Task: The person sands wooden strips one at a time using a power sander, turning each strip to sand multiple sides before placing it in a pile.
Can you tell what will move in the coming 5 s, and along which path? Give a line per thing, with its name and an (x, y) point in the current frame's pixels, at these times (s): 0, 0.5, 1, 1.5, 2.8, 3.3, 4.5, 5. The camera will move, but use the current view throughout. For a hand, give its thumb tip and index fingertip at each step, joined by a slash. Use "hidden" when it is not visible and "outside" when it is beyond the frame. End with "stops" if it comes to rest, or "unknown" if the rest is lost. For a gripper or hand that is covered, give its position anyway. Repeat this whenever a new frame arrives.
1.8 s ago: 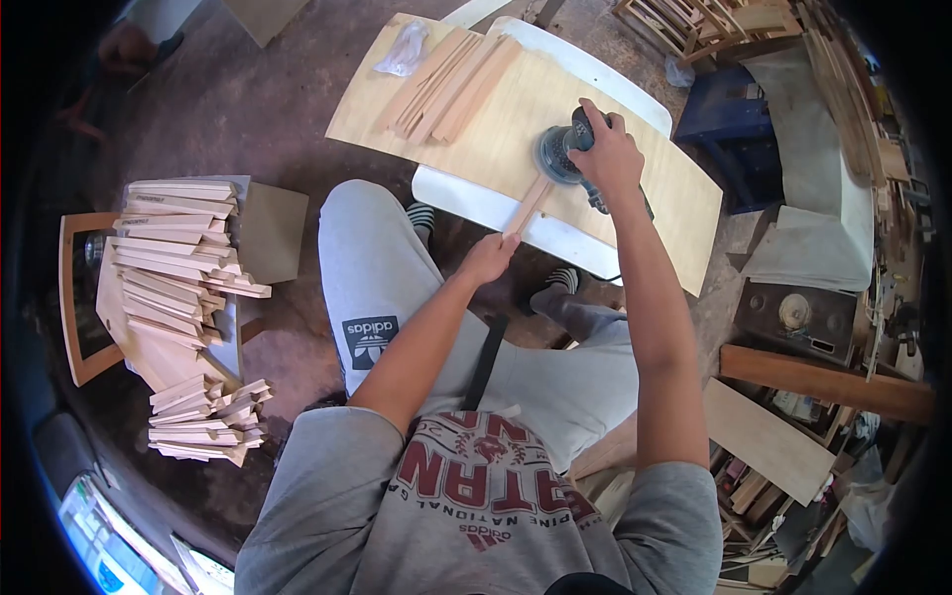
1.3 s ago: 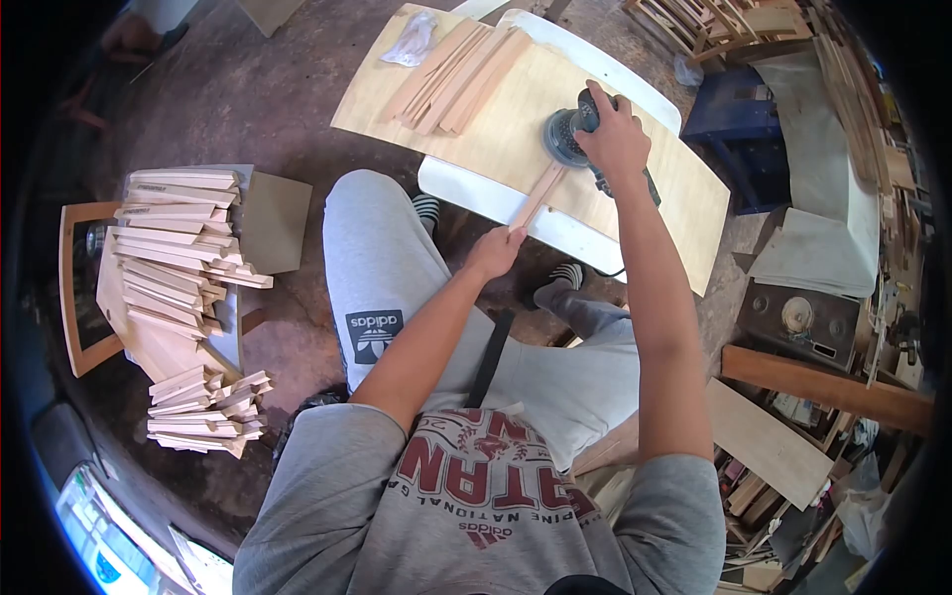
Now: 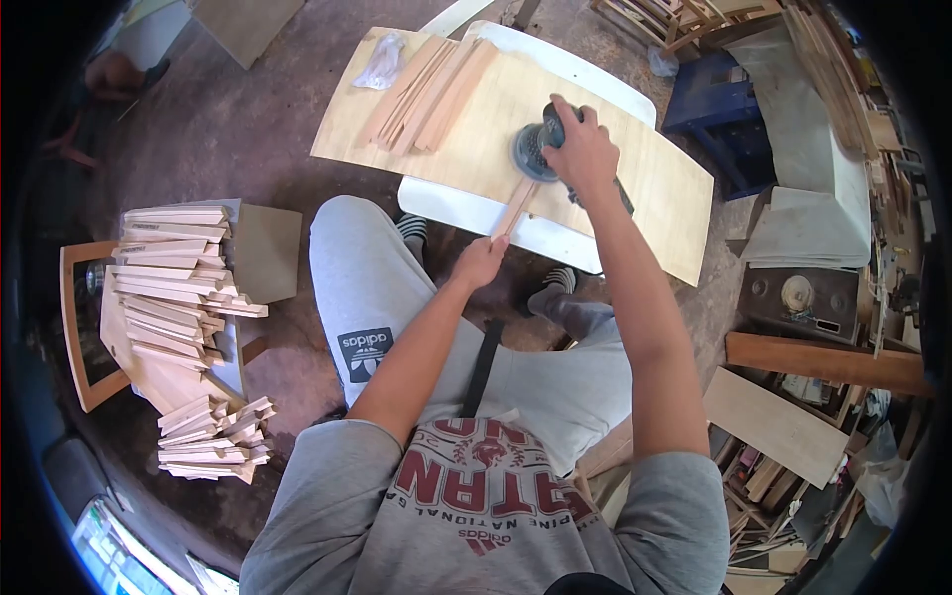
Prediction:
dark green power sander: (544, 147) (555, 171) (567, 131) (556, 129) (570, 136) (545, 183) (648, 209) (547, 193)
light wooden strip: (518, 204) (516, 208) (525, 189) (523, 193) (524, 193) (508, 216) (528, 167) (505, 220)
left hand: (505, 237)/(495, 255) (505, 238)/(493, 259) (507, 238)/(497, 262) (505, 239)/(497, 263) (506, 237)/(496, 260) (503, 237)/(492, 261) (491, 193)/(480, 185) (500, 223)/(494, 255)
right hand: (552, 152)/(555, 98) (565, 185)/(572, 128) (575, 134)/(583, 85) (563, 133)/(565, 83) (576, 141)/(579, 95) (549, 198)/(547, 147) (652, 213)/(670, 175) (553, 208)/(558, 151)

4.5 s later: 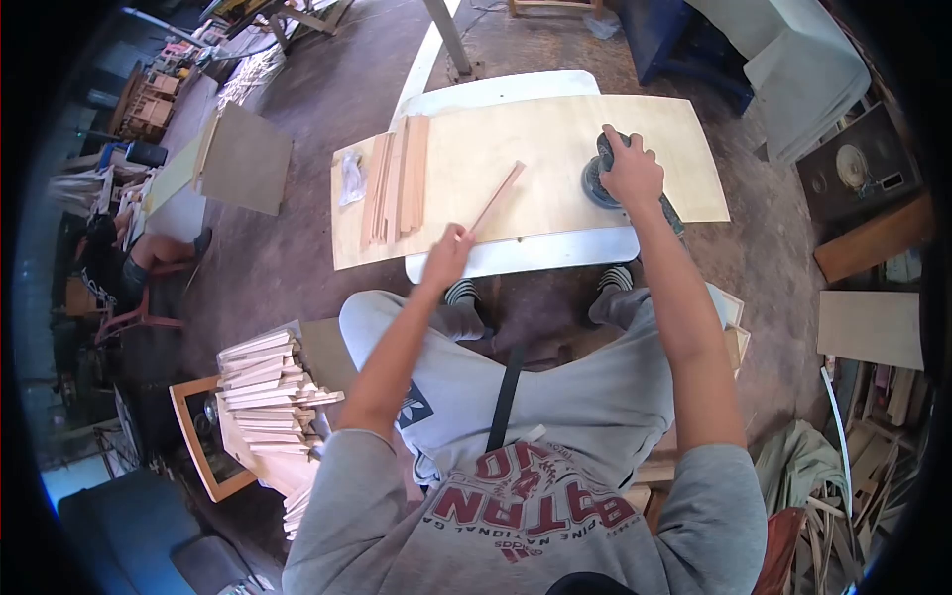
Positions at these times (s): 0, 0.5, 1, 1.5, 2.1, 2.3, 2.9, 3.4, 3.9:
dark green power sander: (607, 176) (489, 219) (476, 204) (478, 195) (481, 177) (471, 214) (478, 192) (542, 212) (543, 206)
light wooden strip: (492, 201) (495, 255) (494, 245) (493, 240) (494, 227) (495, 253) (489, 237) (290, 258) (267, 452)
left hand: (470, 239)/(463, 236) (490, 260)/(502, 289) (492, 260)/(505, 288) (491, 259)/(506, 287) (492, 259)/(507, 286) (491, 259)/(506, 288) (489, 261)/(504, 289) (328, 292)/(345, 287) (279, 435)/(272, 446)
right hand: (613, 176)/(606, 130) (505, 228)/(475, 182) (491, 212)/(461, 167) (489, 201)/(461, 157) (489, 176)/(463, 133) (486, 225)/(457, 178) (492, 199)/(466, 153) (552, 209)/(531, 158) (550, 201)/(535, 149)

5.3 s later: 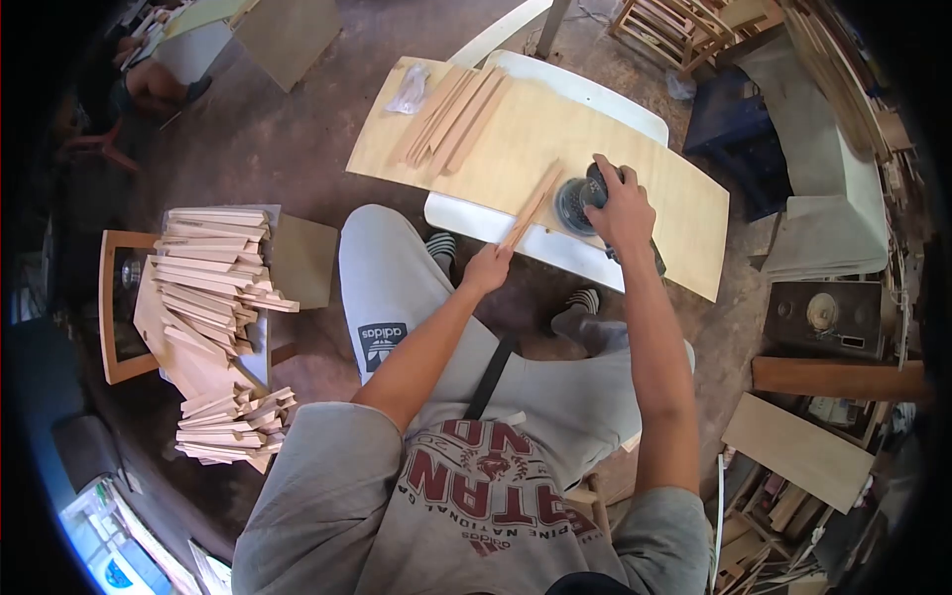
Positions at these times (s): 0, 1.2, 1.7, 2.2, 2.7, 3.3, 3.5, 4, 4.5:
dark green power sander: (585, 201) (528, 190) (533, 184) (557, 159) (552, 168) (570, 183) (571, 180) (557, 189) (539, 202)
light wooden strip: (531, 207) (517, 233) (523, 229) (532, 215) (534, 218) (535, 220) (535, 218) (532, 226) (521, 242)
right hand: (595, 211)/(598, 157) (544, 201)/(524, 150) (545, 195)/(528, 143) (566, 162)/(554, 113) (563, 176)/(556, 124) (579, 193)/(577, 142) (579, 188)/(577, 136) (569, 201)/(563, 148) (550, 222)/(543, 165)

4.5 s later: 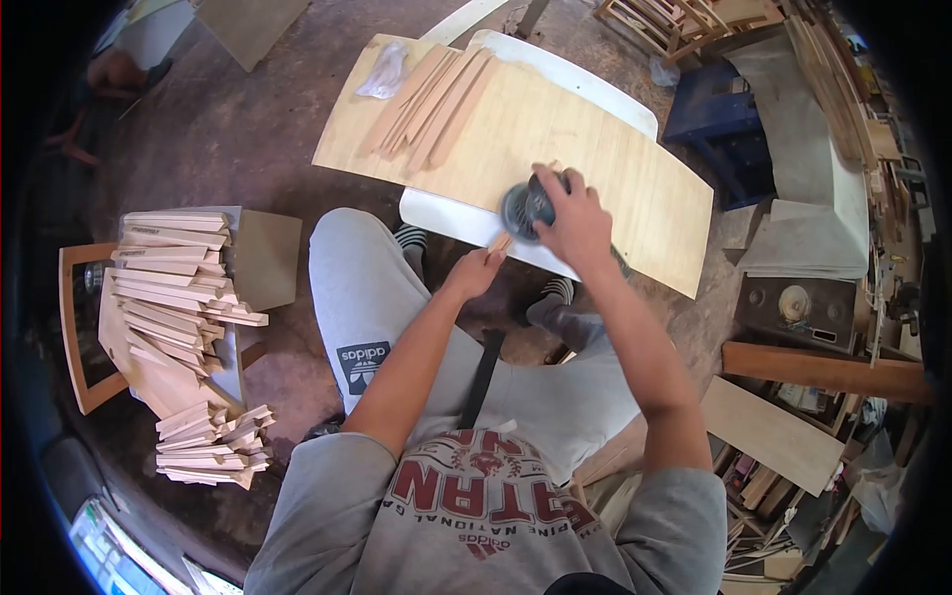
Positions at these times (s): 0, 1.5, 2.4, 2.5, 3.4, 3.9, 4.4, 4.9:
dark green power sander: (531, 207) (646, 228) (550, 209) (534, 202) (532, 174) (532, 175) (519, 182) (530, 198)
light wooden strip: (503, 241) (521, 205) (503, 213) (497, 229) stops
left hand: (501, 252)/(491, 265) (506, 185)/(531, 178) (493, 244)/(493, 268) stops
right hand: (541, 228)/(537, 168) (655, 232)/(674, 194) (558, 226)/(564, 171) (543, 220)/(543, 165) (544, 193)/(537, 140) (541, 196)/(534, 142) (529, 202)/(519, 149) (540, 215)/(542, 159)

